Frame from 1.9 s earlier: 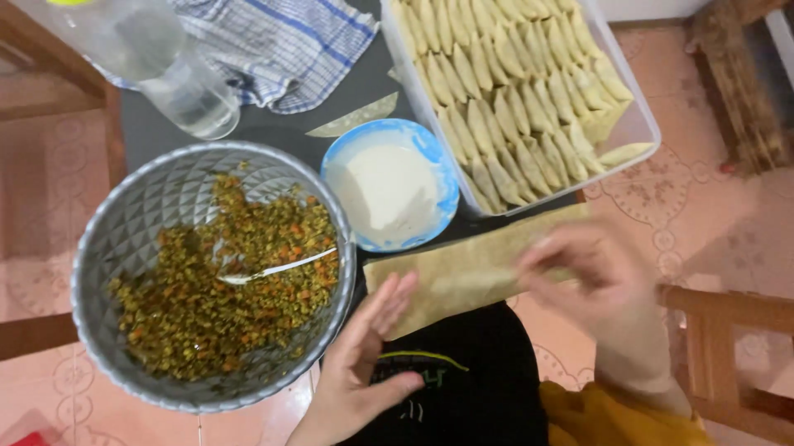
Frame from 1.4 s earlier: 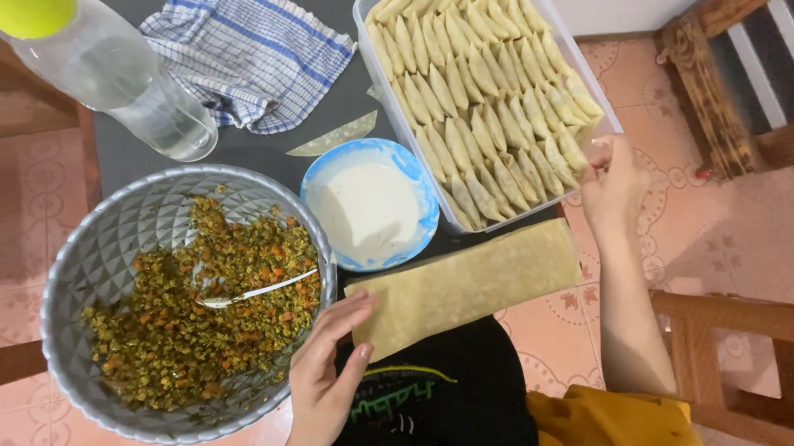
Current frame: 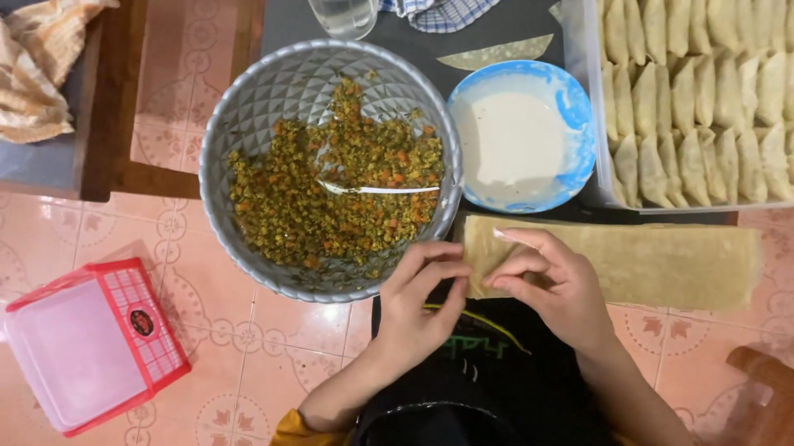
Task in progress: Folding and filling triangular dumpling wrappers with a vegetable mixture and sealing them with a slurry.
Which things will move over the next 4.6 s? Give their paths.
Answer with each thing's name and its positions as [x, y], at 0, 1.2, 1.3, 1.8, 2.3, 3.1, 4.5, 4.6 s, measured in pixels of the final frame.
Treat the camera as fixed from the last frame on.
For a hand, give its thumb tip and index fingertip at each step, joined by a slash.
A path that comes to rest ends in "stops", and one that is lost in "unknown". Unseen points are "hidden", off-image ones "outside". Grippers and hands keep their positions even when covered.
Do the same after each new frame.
pale dumpling wrapper: [608, 264] [648, 321] [653, 328] [524, 325] [498, 276] [476, 319] [328, 312] [254, 296]
white spoon: [372, 190] [372, 190] [372, 190] [372, 190] [372, 190] [372, 190] [349, 198] [332, 197]
left hand: [462, 281]/[464, 265] [511, 307]/[506, 254] [552, 365]/[550, 258] [470, 348]/[496, 300] [455, 305]/[458, 264] [420, 335]/[452, 284] [316, 361]/[287, 293] [263, 344]/[212, 290]

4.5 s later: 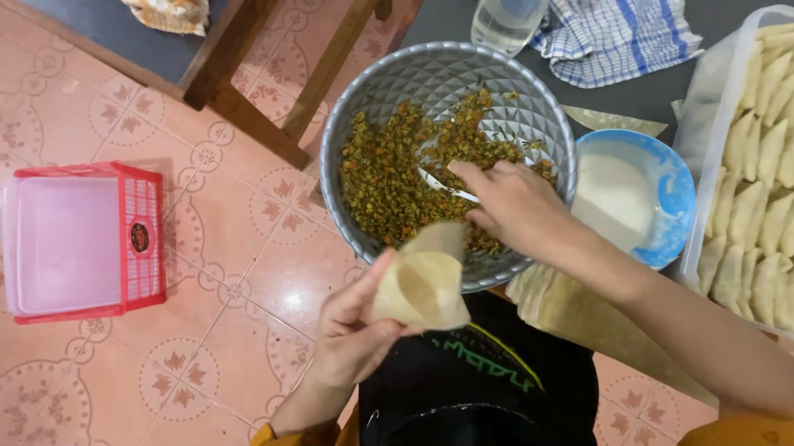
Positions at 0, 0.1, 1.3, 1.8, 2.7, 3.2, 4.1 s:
pale dumpling wrapper: [422, 285] [358, 246] [357, 216] [365, 217] [453, 234] [461, 259] [462, 321]
white spoon: [454, 191] [433, 185] [455, 218] [477, 214] [492, 231] stops
left hand: [397, 327]/[389, 255] [354, 293]/[319, 226] [357, 249]/[328, 202] [366, 252]/[341, 202] [439, 271]/[430, 214] [452, 290]/[453, 245] [457, 269]/[475, 220]
right hand: [469, 211]/[457, 164] [470, 211]/[445, 178] [455, 219]/[443, 193] [487, 215]/[483, 189] [478, 298]/[482, 243] [491, 308]/[502, 239] [483, 334]/[458, 310]

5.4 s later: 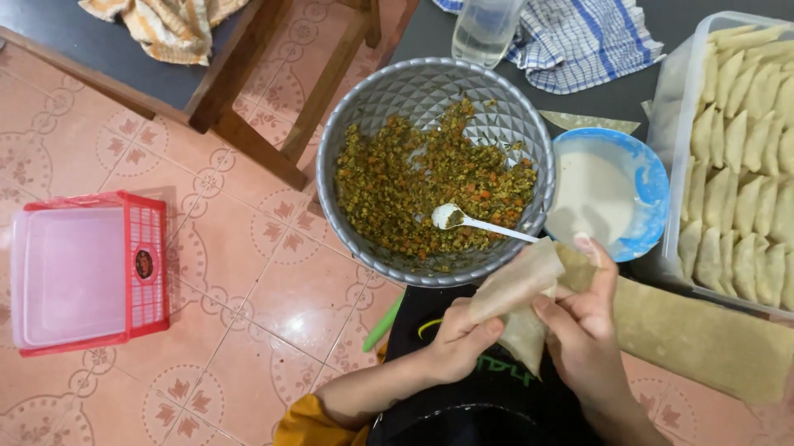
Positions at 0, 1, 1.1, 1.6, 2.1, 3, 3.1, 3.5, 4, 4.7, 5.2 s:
pale dumpling wrapper: [521, 301] [507, 280] [504, 258] [511, 274] [522, 275] [523, 303] [521, 311] [518, 294] [517, 284] [582, 328] outside
left hand: [501, 318]/[519, 308] [489, 310]/[475, 237] [507, 298]/[484, 237] [502, 311]/[508, 280] [511, 312]/[526, 258] [515, 286]/[483, 202] [521, 288]/[496, 207] [545, 321]/[562, 291] [514, 274]/[538, 255] [553, 325]/[569, 290] [578, 321]/[602, 292]
right hand: [545, 298]/[580, 242] [550, 288]/[594, 230] [560, 270]/[584, 209] [630, 251]/[590, 231] [579, 291]/[577, 265] [576, 326]/[579, 313] [555, 311]/[563, 300] [552, 313]/[599, 266] [558, 312]/[576, 303] [627, 342]/[649, 303] outside

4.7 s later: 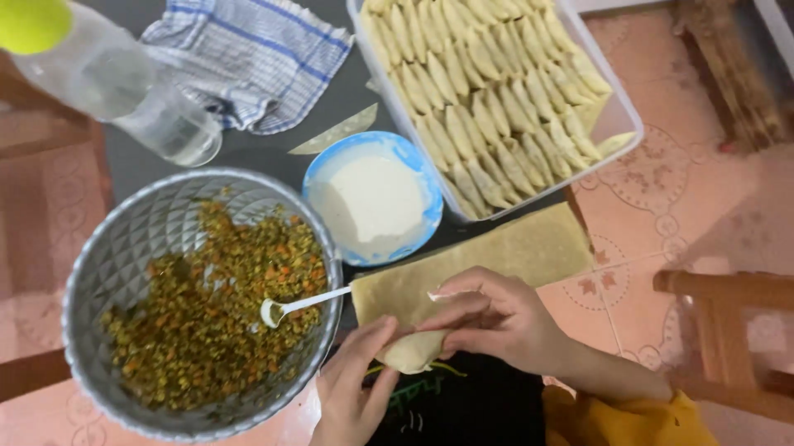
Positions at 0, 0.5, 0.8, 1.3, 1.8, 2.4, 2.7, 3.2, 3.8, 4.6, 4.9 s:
pale dumpling wrapper: [414, 351] [590, 117] [595, 115] [597, 128] stops
pale dumpling wrapper: [478, 258] [478, 258] [478, 258] [478, 268] [477, 270] [478, 263] [484, 263] [453, 306] [407, 371] [393, 410] [378, 398]
left hand: [400, 358]/[388, 320] [421, 333]/[417, 297] [404, 333]/[404, 302] [366, 335]/[354, 306] [358, 338]/[353, 320] [384, 343]/[368, 322] [401, 340]/[386, 319] [396, 330]/[382, 334] [375, 399]/[392, 362] [343, 395]/[325, 332] [322, 425]/[264, 377]
right hand: [454, 335]/[446, 289] [606, 123]/[633, 92] [603, 128]/[637, 89] [394, 349]/[390, 306] [403, 319]/[402, 281] [385, 314]/[381, 282] [405, 304]/[398, 274] unknown

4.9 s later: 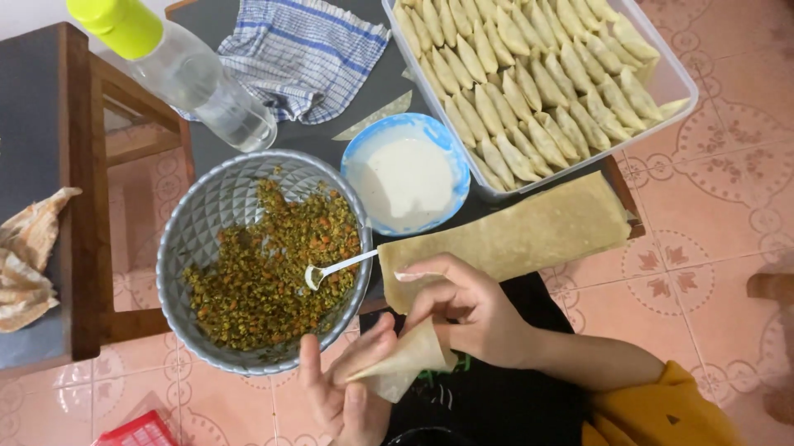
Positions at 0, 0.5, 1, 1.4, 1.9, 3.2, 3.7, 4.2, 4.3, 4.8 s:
pale dumpling wrapper: [407, 357] [389, 303] [390, 341] [240, 406] [205, 374] [258, 326] [221, 359] [267, 335] [265, 339] [277, 349]
white spoon: [340, 265] [340, 265] [340, 265] [310, 282] [336, 286] [291, 241] [338, 289] [282, 321] [295, 279] [283, 292]
left hand: [353, 369]/[306, 324] [331, 317]/[346, 262] [348, 392]/[349, 307] outside/[221, 386] [211, 403]/[182, 376] [265, 360]/[232, 317] [237, 397]/[194, 367] [275, 367]/[236, 339] [272, 373]/[236, 340] [300, 363]/[277, 328]
right hand: [419, 334]/[400, 273] [427, 324]/[415, 280] [412, 290]/[393, 223] [322, 294]/[274, 281] [327, 292]/[318, 290] [305, 277]/[298, 269] [333, 290]/[320, 286] [295, 318]/[280, 306] [317, 300]/[293, 288] [300, 378]/[237, 332]

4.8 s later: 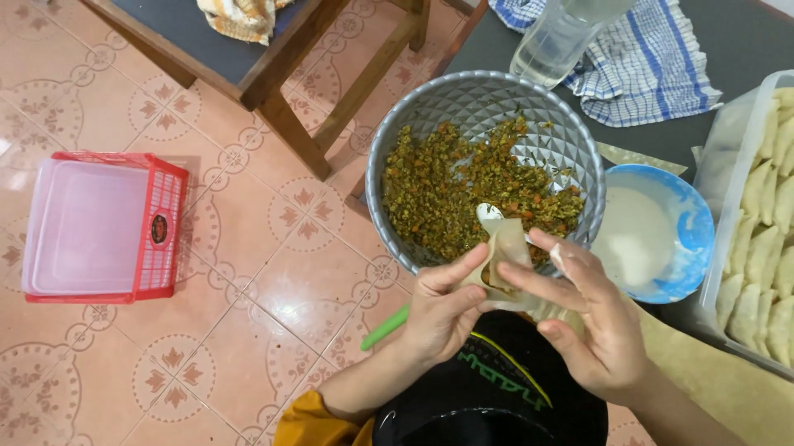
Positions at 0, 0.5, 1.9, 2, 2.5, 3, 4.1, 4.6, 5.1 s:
pale dumpling wrapper: [506, 270] [513, 276] [550, 265] [550, 279] [559, 314] [557, 307] [562, 280] [559, 299] [579, 309]
left hand: [478, 289]/[482, 246] [489, 284]/[504, 251] [533, 298]/[552, 294] [523, 305]/[538, 286] [535, 333]/[563, 311] [527, 305]/[519, 325] [554, 309]/[562, 275] [558, 321]/[563, 245] [566, 297]/[541, 207]
right hand: [538, 317]/[564, 245] [531, 339]/[575, 272] [565, 319]/[645, 255] [558, 312]/[615, 255] [606, 345]/[708, 298] [591, 325]/[628, 279] [655, 310]/[621, 288] [595, 306]/[625, 277] [607, 331]/[668, 305]

